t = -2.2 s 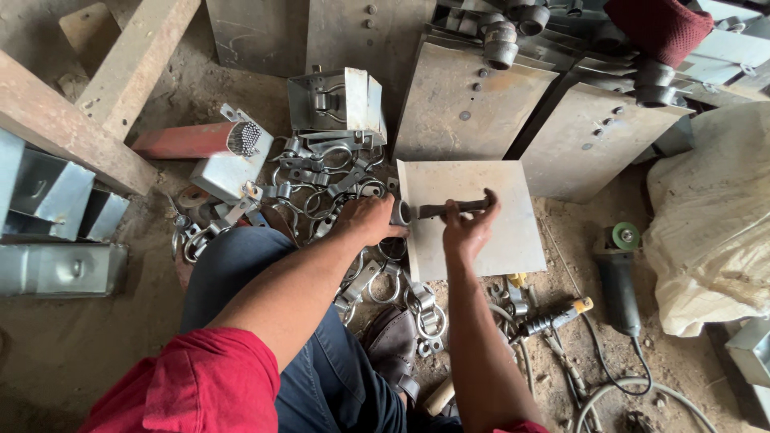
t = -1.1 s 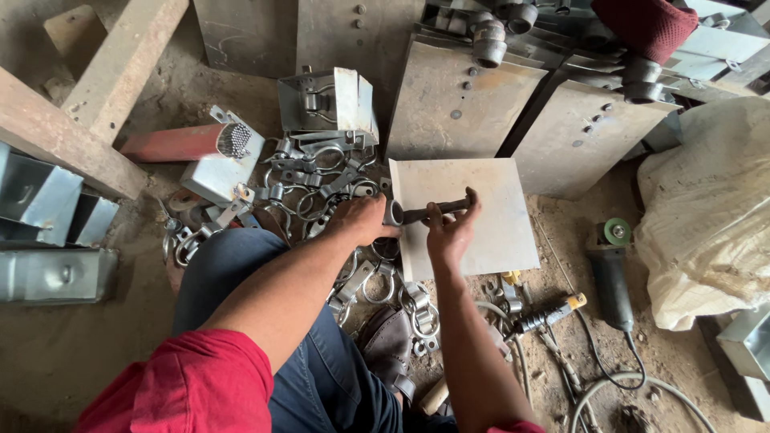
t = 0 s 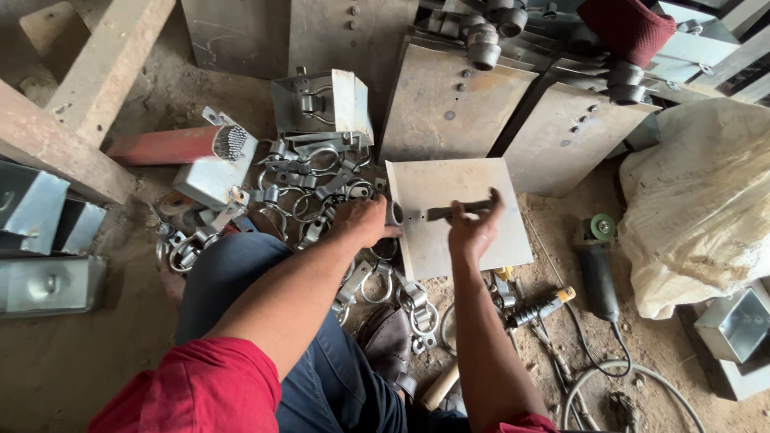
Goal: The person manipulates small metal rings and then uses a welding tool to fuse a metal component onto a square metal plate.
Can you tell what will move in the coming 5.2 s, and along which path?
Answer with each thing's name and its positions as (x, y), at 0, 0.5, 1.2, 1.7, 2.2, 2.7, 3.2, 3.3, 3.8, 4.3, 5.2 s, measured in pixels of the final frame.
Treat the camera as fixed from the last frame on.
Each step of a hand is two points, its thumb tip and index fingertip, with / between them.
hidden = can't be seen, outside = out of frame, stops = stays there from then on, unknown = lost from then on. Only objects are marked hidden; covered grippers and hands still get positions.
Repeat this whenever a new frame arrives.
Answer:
dark steel chisel: (461, 209) (471, 208) (470, 208) (466, 207) (485, 204) (474, 216) (439, 204) (441, 205) (453, 218) (459, 204) (512, 201)
left hand: (403, 236)/(375, 208) (403, 236)/(375, 211) (399, 232)/(374, 206) (399, 231)/(375, 203) (398, 231)/(378, 192) (407, 235)/(390, 216) (404, 225)/(382, 188) (407, 226)/(384, 190) (406, 238)/(389, 221) (393, 234)/(371, 207) (395, 234)/(371, 209)
right hand: (459, 206)/(496, 191) (470, 205)/(505, 190) (473, 199)/(508, 185) (460, 202)/(498, 185) (474, 200)/(516, 190) (466, 214)/(506, 202) (433, 207)/(459, 183) (434, 207)/(460, 185) (460, 212)/(490, 189) (453, 204)/(487, 182) (503, 197)/(551, 196)

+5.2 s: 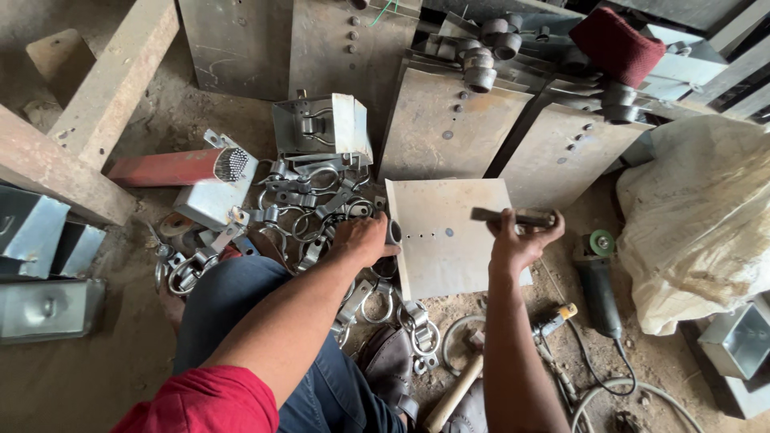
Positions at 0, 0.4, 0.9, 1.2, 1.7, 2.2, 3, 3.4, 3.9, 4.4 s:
square metal plate with holes: (457, 237) (459, 237) (457, 237) (458, 237) (458, 236) (456, 235) (456, 235) (456, 237) (457, 237) (440, 242)
dark steel chisel: (514, 218) (480, 225) (472, 228) (491, 218) (476, 230) (446, 231) (468, 230) (434, 228) (502, 274) (442, 359)
left hand: (399, 251)/(375, 227) (400, 254)/(378, 226) (399, 255)/(377, 221) (399, 254)/(376, 225) (399, 253)/(376, 225) (399, 252)/(376, 222) (397, 250)/(374, 223) (398, 253)/(374, 228) (403, 253)/(388, 211) (406, 249)/(392, 216)
right hand: (505, 214)/(551, 213) (475, 221)/(514, 208) (468, 224)/(505, 209) (481, 215)/(520, 203) (467, 225)/(506, 214) (444, 226)/(483, 216) (463, 227)/(504, 217) (435, 226)/(469, 210) (507, 265)/(536, 251) (453, 341)/(477, 325)

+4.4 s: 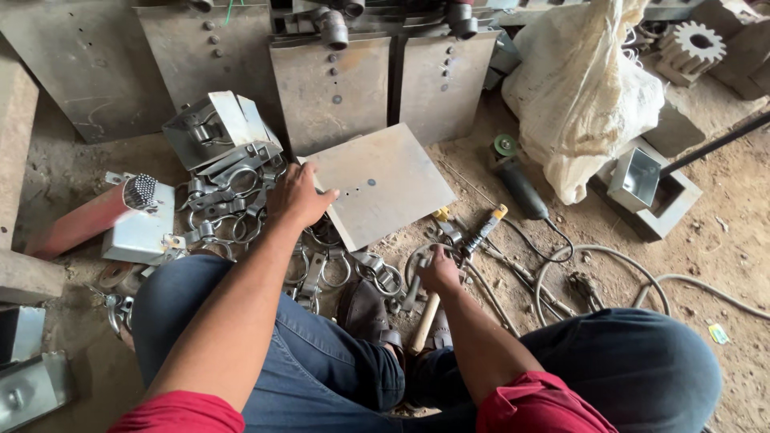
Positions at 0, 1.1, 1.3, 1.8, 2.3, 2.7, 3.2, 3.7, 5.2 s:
square metal plate with holes: (377, 185) (390, 181) (390, 181) (390, 181) (390, 181) (390, 181) (390, 181) (390, 181) (401, 130)
metal bracket with pipe socket: hidden (325, 198) (325, 198) (325, 198) (325, 198) (325, 198) (325, 198) hidden (321, 178)
left hand: (335, 193)/(313, 171) (315, 196)/(310, 175) (162, 231)/(156, 215) (171, 328)/(150, 319) (213, 290)/(203, 287) (224, 282)/(213, 276) (238, 173)/(233, 163) (351, 193)/(349, 177) (313, 160)/(309, 175)
right hand: (419, 265)/(436, 244) (429, 245)/(432, 239) (440, 244)/(444, 237) (428, 239)/(434, 229) (447, 251)/(455, 243) (448, 245)/(456, 234) (391, 180)/(397, 160) (366, 188)/(362, 177) (428, 167)/(422, 170)

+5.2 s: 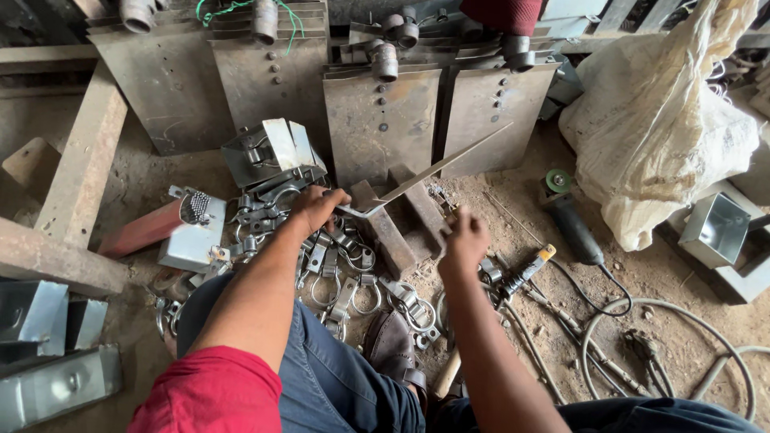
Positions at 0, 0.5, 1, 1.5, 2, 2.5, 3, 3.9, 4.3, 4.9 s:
square metal plate with holes: (438, 167) (433, 173) (429, 167) (433, 166) (432, 169) (435, 168) (435, 178) (428, 212) (430, 214) (425, 217)
metal bracket with pipe socket: (355, 210) (348, 220) (348, 214) (349, 217) (351, 217) (351, 217) (354, 221) (365, 224) stops
left hand: (348, 195)/(344, 208) (337, 201)/(338, 215) (337, 195)/(337, 211) (338, 196)/(339, 212) (338, 197)/(341, 212) (342, 198)/(342, 214) (349, 203)/(343, 218) (374, 236)/(352, 221) stops
right hand: (463, 208)/(458, 210) (395, 211)/(393, 212) (377, 220)/(380, 218) (374, 217)/(375, 215) (377, 219)/(376, 220) (378, 220)/(378, 223) (390, 224)/(381, 227) (396, 242)/(378, 235) (404, 246)/(384, 236) (392, 267)/(364, 259)

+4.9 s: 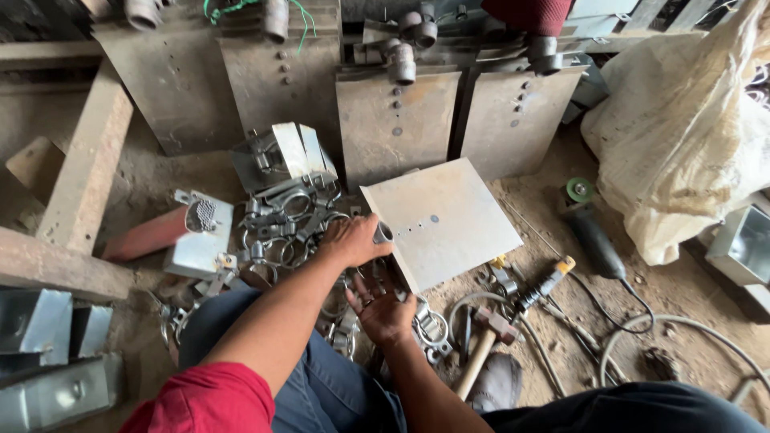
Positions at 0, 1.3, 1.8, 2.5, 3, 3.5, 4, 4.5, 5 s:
hammer with wooden handle: (480, 355) (504, 319) (405, 251) (398, 251) (405, 261) (490, 291) (485, 324) (479, 325) (478, 335)
left hand: (390, 248)/(371, 225) (387, 250)/(368, 227) (389, 242)/(366, 223) (387, 244)/(363, 224) (387, 246)/(364, 227) (389, 246)/(370, 216) (388, 226)/(377, 194) (383, 224)/(376, 200) (382, 219)/(374, 200)
right hand: (408, 276)/(378, 266) (503, 300)/(487, 310) (429, 237)/(425, 253) (419, 237)/(419, 255) (427, 249)/(423, 266) (493, 274)/(499, 293) (476, 311)/(484, 329) (469, 316)/(483, 324) (468, 309)/(487, 312)

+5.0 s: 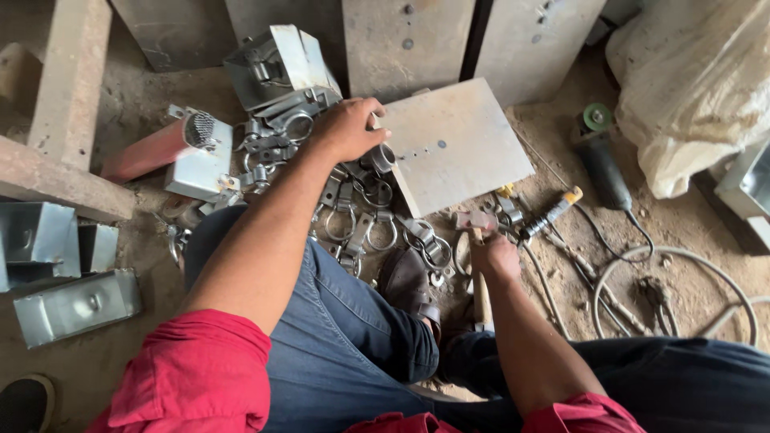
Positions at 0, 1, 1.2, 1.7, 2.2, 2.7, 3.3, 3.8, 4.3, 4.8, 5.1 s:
hammer with wooden handle: (479, 259) (462, 279) (464, 268) (464, 265) (477, 267) (483, 269) (470, 275) stops
small dark rivet: hidden hidden hidden hidden hidden hidden hidden (434, 132) (421, 172) (401, 153) (397, 151)
left hand: (388, 134)/(380, 114) (214, 266)/(207, 258) (231, 242)/(229, 241) (240, 231)/(236, 231) (245, 235)/(241, 235) (247, 237)/(246, 235) (252, 139)/(240, 136) (431, 131)/(430, 131) (364, 73)/(369, 75) (358, 66)/(365, 67) (360, 66)/(368, 66)
right hand: (470, 238)/(489, 242) (465, 242)/(473, 236) (471, 239)/(483, 235) (470, 243)/(480, 239) (475, 242)/(484, 240) (476, 242)/(487, 238) (486, 179)/(492, 167) (442, 131)/(436, 130) (425, 170)/(424, 169) (403, 154)/(402, 149) (418, 150)/(411, 141)

